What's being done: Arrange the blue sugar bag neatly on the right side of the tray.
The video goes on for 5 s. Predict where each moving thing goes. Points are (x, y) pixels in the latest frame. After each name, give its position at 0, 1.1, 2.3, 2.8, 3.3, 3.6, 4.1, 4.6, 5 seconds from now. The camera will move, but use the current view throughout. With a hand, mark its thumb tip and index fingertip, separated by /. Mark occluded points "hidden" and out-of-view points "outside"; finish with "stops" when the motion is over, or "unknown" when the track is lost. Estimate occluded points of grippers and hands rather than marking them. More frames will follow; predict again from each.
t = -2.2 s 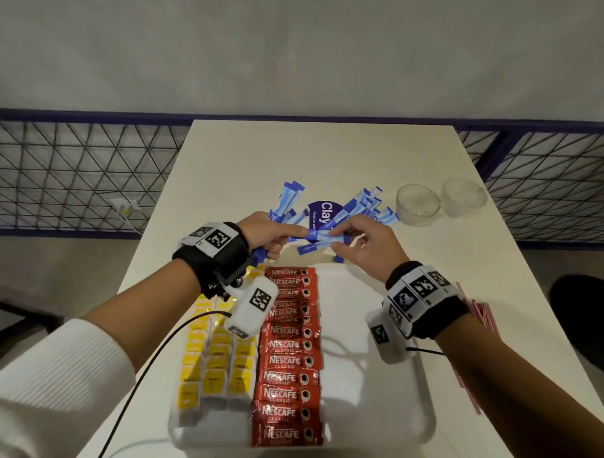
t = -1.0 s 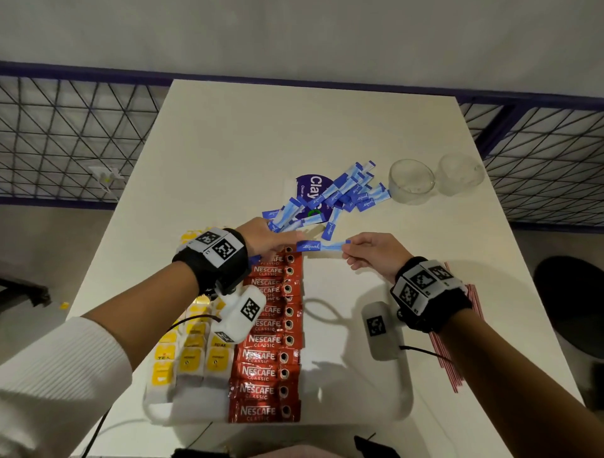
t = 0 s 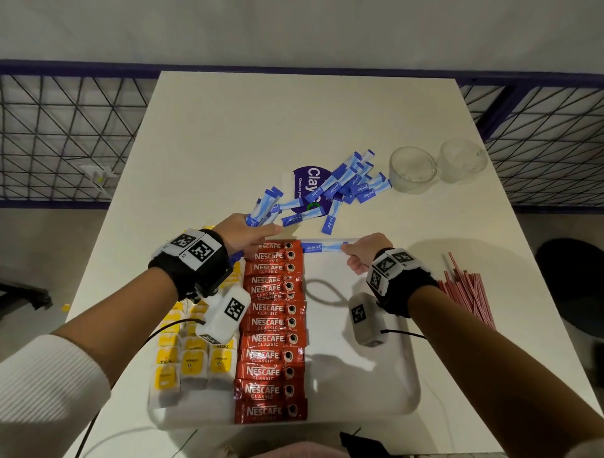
blue sugar sachet: hidden hidden hidden hidden hidden hidden (322, 229) (330, 248) (325, 251)
bunch of blue sugar sachets: (263, 212) (313, 225) (281, 222) (271, 220) (277, 217) (289, 224) (286, 229) (280, 227) (285, 231)
left hand: (281, 227)/(272, 233) (333, 240)/(317, 255) (295, 237)/(284, 245) (288, 232)/(276, 241) (294, 234)/(280, 240) (305, 239)/(295, 253) (317, 240)/(312, 264) (305, 240)/(285, 252) (300, 247)/(293, 256)
right hand: (338, 246)/(347, 258) (322, 230)/(327, 235) (351, 257)/(348, 254) (338, 258)/(348, 256) (339, 252)/(352, 253) (327, 224)/(332, 223) (336, 228)/(345, 231) (343, 252)/(350, 258) (345, 250)/(347, 247)

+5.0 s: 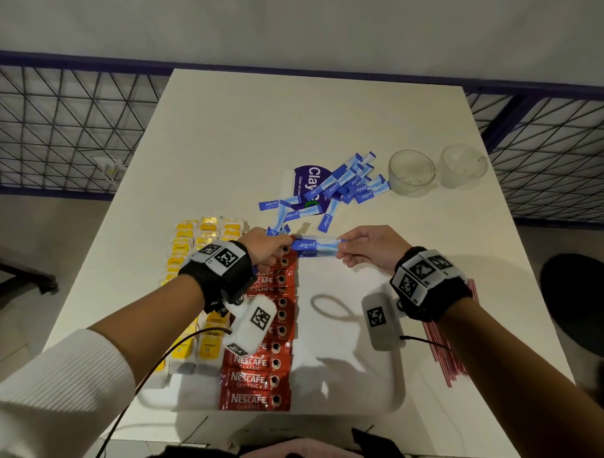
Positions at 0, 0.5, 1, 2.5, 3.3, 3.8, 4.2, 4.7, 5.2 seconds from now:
blue sugar sachet: (316, 246) (315, 249) (314, 254) (320, 262) stops
blue sugar sachet: hidden hidden hidden hidden hidden (319, 248) (321, 253) (319, 271) (319, 271)
bunch of blue sugar sachets: (279, 225) (282, 229) (287, 232) (273, 214) (285, 242) (291, 235) (289, 241) (283, 237) (282, 236)
left hand: (294, 241)/(286, 250) (305, 245)/(285, 250) (305, 249)/(286, 254) (291, 224)/(283, 230) (302, 244)/(305, 257) (304, 242)/(313, 247) (308, 254)/(298, 264) (293, 245)/(295, 249) (291, 244)/(293, 245)
right hand: (338, 247)/(339, 244) (327, 247)/(329, 249) (320, 254)/(326, 264) (315, 266)/(346, 273) (314, 229)/(321, 240) (341, 237)/(343, 240) (344, 255)/(345, 250) (338, 274)/(345, 273) (334, 274)/(344, 277)

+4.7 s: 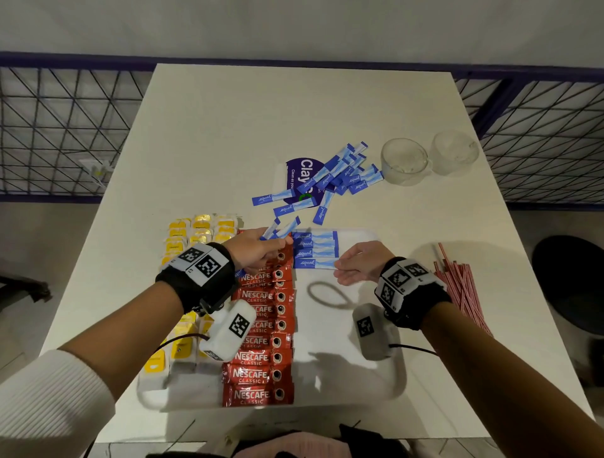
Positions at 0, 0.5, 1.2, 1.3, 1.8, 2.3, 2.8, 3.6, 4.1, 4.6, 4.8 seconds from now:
blue sugar sachet: hidden hidden (294, 242) (304, 244) (321, 251) (319, 257) (317, 263) (318, 273) stops
bunch of blue sugar sachets: (278, 231) (277, 230) (274, 237) (278, 238) (287, 237) (289, 246) (278, 251) (251, 255) (253, 239) stops
left hand: (288, 239)/(291, 243) (286, 238)/(289, 239) (289, 241)/(289, 250) (295, 244)/(289, 258) (307, 250)/(305, 258) (313, 256)/(308, 269) (301, 258)/(294, 276) (262, 229)/(272, 240) (273, 229)/(279, 238) stops
right hand: (335, 265)/(342, 264) (331, 266)/(341, 269) (327, 244)/(340, 255) (319, 237)/(326, 242) (331, 246)/(333, 247) (323, 253)/(328, 258) (332, 259)/(335, 264) (340, 273)/(341, 271) (340, 276)/(342, 272) (334, 273)/(342, 271) (326, 272)/(342, 271)

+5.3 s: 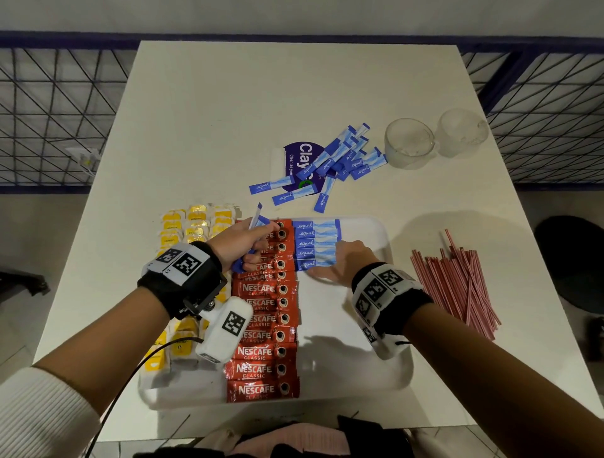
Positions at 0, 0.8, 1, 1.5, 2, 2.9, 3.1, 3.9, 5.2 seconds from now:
blue sugar sachet: hidden hidden (300, 258) (319, 258) (324, 275) (319, 272) stops
blue sugar sachet: hidden hidden hidden hidden hidden hidden hidden (323, 259) (321, 283)
bunch of blue sugar sachets: (255, 228) (281, 242) (288, 252) (292, 245) (272, 237) (273, 237) (276, 234) (296, 247) hidden
left hand: (277, 222)/(277, 227) (295, 236)/(306, 247) (311, 249)/(312, 271) (308, 251)/(306, 260) (286, 241)/(284, 250) (291, 243)/(278, 254) (285, 242)/(284, 250) (306, 253)/(291, 268) (283, 258)/(286, 276)
right hand: (307, 266)/(328, 258) (311, 230)/(325, 243) (312, 234)/(315, 238) (336, 259)/(340, 261) (350, 279)/(349, 280) (336, 273)/(345, 278) (336, 269)/(348, 273) (340, 259)/(340, 260) (340, 282)/(348, 282)

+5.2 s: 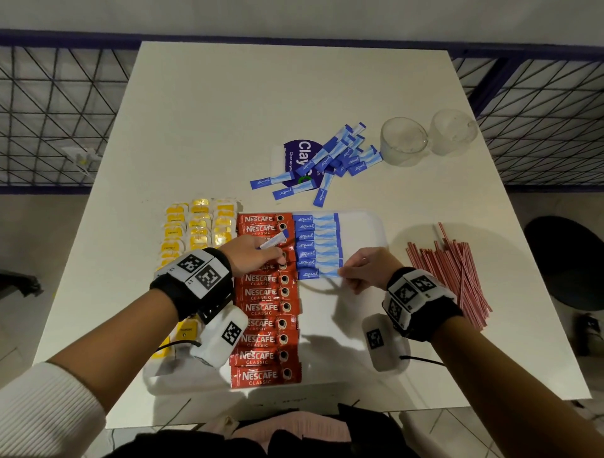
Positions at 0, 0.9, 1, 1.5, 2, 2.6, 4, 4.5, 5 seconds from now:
blue sugar sachet: (274, 241) (280, 241) (290, 242) (321, 259) (317, 264) (322, 288) stops
pile of blue sugar sachets: (341, 154) (341, 154) (341, 154) (341, 154) (341, 154) (341, 154) (341, 154) (338, 152) (327, 157)
left hand: (284, 249)/(287, 266) (289, 245)/(286, 248) (290, 244)/(295, 251) (313, 255)/(314, 276) (300, 269)/(306, 258) (288, 267)/(293, 265) (278, 195)/(283, 196) (293, 179)/(279, 160) (287, 195)/(276, 184)
right hand: (339, 273)/(347, 272) (339, 266)/(352, 265) (338, 259)/(348, 259) (329, 256)/(331, 256) (341, 268)/(334, 257) (342, 292)/(344, 287) (358, 207)/(365, 203) (365, 159)/(357, 140) (347, 166)/(339, 145)

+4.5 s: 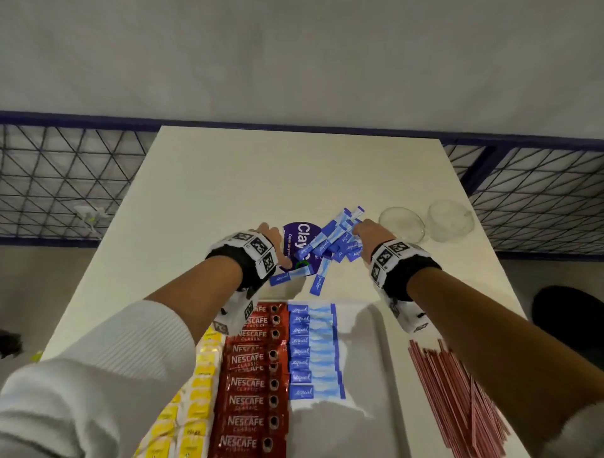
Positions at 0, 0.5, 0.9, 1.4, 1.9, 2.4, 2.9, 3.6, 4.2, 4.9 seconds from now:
blue sugar sachet: hidden hidden hidden hidden hidden hidden (284, 323) (305, 384) (329, 415) (317, 408)
bunch of blue sugar sachets: hidden hidden hidden (303, 240) (298, 223) (258, 258) (234, 294) (251, 354) (251, 387) (247, 376)
pile of blue sugar sachets: (336, 238) (325, 240) (319, 241) (320, 236) (318, 231) stops
left hand: (289, 265)/(277, 243) (283, 278)/(273, 268) (273, 261)/(272, 256) (297, 258)/(282, 260) (339, 223)/(312, 259) (271, 240)/(276, 258) (261, 291)/(250, 306) (280, 374)/(254, 384) (282, 387)/(266, 406) (278, 382)/(259, 396)
right hand: (363, 248)/(355, 226) (345, 250)/(337, 228) (338, 258)/(332, 235) (343, 252)/(341, 248) (293, 252)/(287, 260) (282, 290)/(276, 277) (305, 333)/(304, 327) (326, 383)/(325, 384) (357, 422)/(353, 411) (338, 414)/(347, 413)

